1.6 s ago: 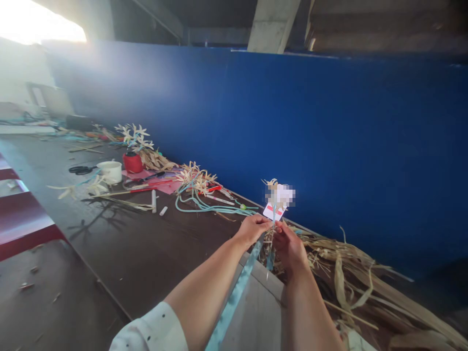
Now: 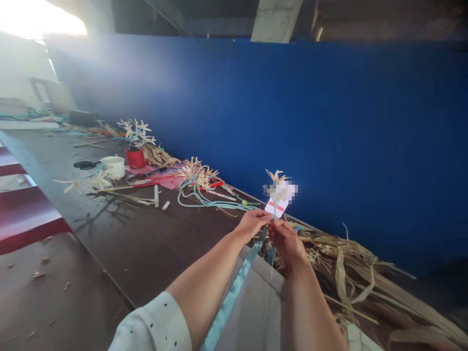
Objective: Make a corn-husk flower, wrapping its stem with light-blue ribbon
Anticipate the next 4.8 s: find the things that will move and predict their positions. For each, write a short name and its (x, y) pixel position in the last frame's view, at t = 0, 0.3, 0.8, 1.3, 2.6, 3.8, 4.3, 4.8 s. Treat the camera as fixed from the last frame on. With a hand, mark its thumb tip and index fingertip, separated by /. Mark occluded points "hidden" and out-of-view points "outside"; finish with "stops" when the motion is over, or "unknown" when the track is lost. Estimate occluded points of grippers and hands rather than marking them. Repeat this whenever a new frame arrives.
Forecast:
corn-husk flower on a stem: (275, 204) (273, 204) (278, 207) (280, 209) (280, 214) stops
light-blue ribbon: (236, 287) (236, 286) (235, 289) (235, 292) (236, 294) (237, 293) (235, 295) (235, 297)
left hand: (275, 217)/(275, 218) (275, 215)/(274, 217) (276, 220)/(274, 223) (278, 221)/(274, 224) (280, 224)/(276, 228) stops
right hand: (275, 222)/(275, 225) (279, 218)/(273, 222) (277, 217)/(279, 222) (278, 218)/(279, 220) (280, 216)/(278, 220) (283, 212)/(274, 215) (277, 218)/(279, 222) (280, 217)/(279, 221)

